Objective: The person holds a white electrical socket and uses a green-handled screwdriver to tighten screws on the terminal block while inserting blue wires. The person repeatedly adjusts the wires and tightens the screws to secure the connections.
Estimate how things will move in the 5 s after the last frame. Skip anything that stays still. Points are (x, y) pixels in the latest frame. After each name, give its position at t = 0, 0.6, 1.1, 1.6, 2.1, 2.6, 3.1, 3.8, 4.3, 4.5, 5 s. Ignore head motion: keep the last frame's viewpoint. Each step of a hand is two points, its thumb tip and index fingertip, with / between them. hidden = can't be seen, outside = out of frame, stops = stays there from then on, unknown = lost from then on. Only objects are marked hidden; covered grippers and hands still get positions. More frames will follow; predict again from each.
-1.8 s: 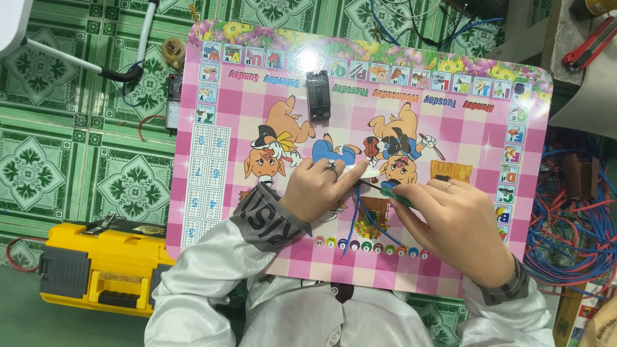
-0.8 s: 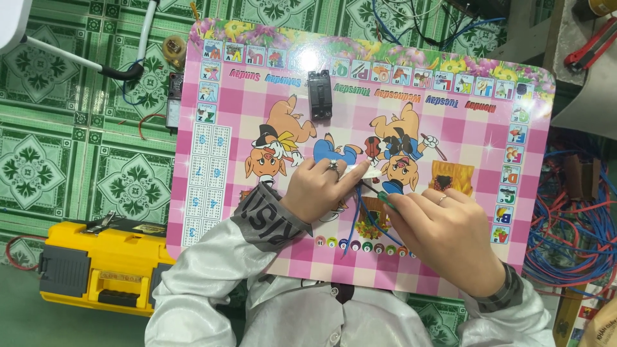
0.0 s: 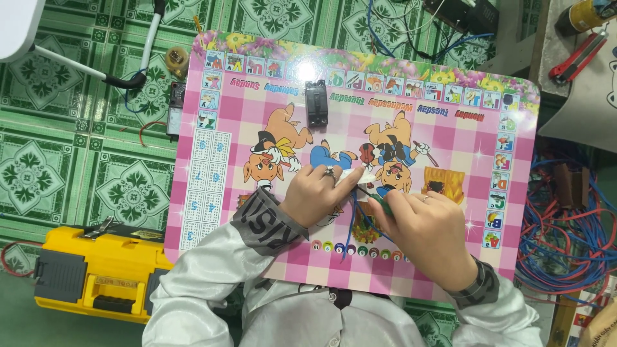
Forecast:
right hand: (373, 201)/(389, 207) (383, 214)/(388, 201) (387, 218)/(384, 204) (374, 211)/(383, 206) (369, 203)/(383, 204) (366, 199)/(391, 218) (370, 205)/(380, 199) (380, 208)/(379, 194) stops

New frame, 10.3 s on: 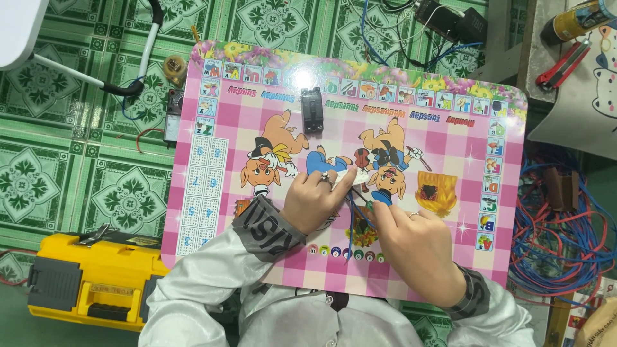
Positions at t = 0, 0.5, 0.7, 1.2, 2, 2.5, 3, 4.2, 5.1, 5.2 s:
green-handled screwdriver: (370, 205) (372, 205) (374, 204) (370, 207) (372, 207) (374, 204) (405, 214) (376, 212) stops
right hand: (374, 212)/(382, 208) (373, 209)/(380, 206) (375, 210)/(387, 194) (382, 218)/(381, 211) (373, 215)/(385, 220) (380, 211)/(388, 213) (412, 222)/(421, 209) (378, 213)/(391, 216) stops

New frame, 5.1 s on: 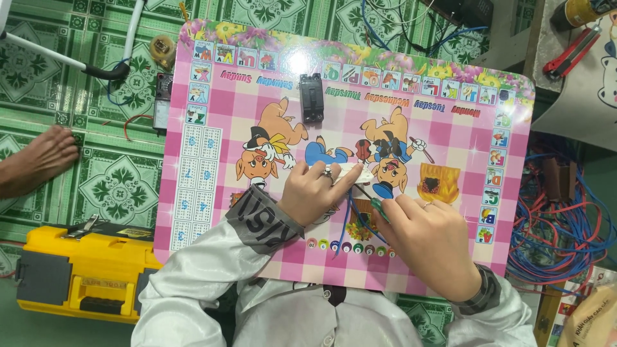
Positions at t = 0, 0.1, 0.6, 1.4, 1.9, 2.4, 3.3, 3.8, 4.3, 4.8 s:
white electrical socket with blue wires: (345, 173) (345, 172) (345, 169) (341, 163) (341, 162) (346, 166) (346, 165) (345, 164) (341, 166) (343, 154)
green-handled screwdriver: (377, 204) (377, 204) (361, 202) (368, 199) (375, 196) (432, 205) (384, 206) (378, 206) (372, 204) (383, 186)
left hand: (336, 171)/(360, 158) (336, 172)/(359, 159) (338, 170)/(359, 158) (344, 166)/(357, 155) (345, 166)/(356, 154) (346, 168)/(361, 156) (345, 166)/(363, 155) (346, 168)/(362, 158) (347, 169)/(363, 158) (348, 156)/(367, 143)
right hand: (378, 209)/(389, 208) (378, 207)/(392, 211) (364, 212)/(370, 221) (364, 204)/(375, 205) (375, 199)/(385, 199) (429, 208)/(428, 199) (379, 207)/(386, 204) (376, 207)/(381, 206) (372, 207)/(377, 207) (379, 189)/(389, 185)

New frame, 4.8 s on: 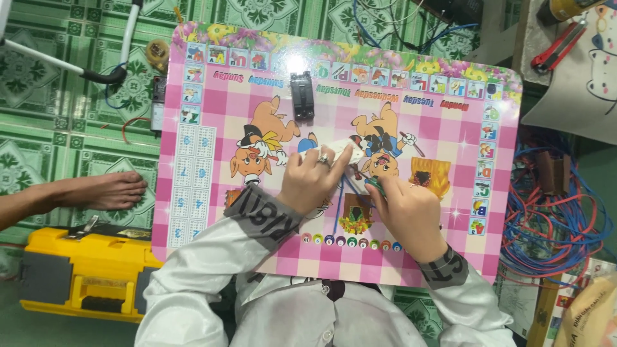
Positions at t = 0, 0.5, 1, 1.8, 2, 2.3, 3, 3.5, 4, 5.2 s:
green-handled screwdriver: (373, 182) (380, 174) (376, 178) (363, 176) (365, 175) (370, 176) (375, 184) (387, 181) (415, 180) (381, 185)
right hand: (369, 185)/(379, 181) (375, 176)/(376, 170) (370, 177)/(374, 175) (366, 180)/(367, 178) (366, 179)/(368, 181) (366, 177)/(374, 180) (364, 179)/(373, 183) (373, 179)/(383, 176) (398, 185)/(401, 171) (376, 187)/(378, 178)

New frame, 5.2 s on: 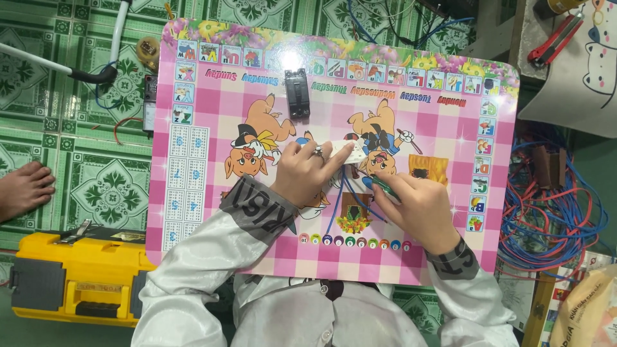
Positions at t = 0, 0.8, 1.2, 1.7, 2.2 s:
green-handled screwdriver: (379, 183) (373, 183) (374, 184) (365, 180) (370, 184)

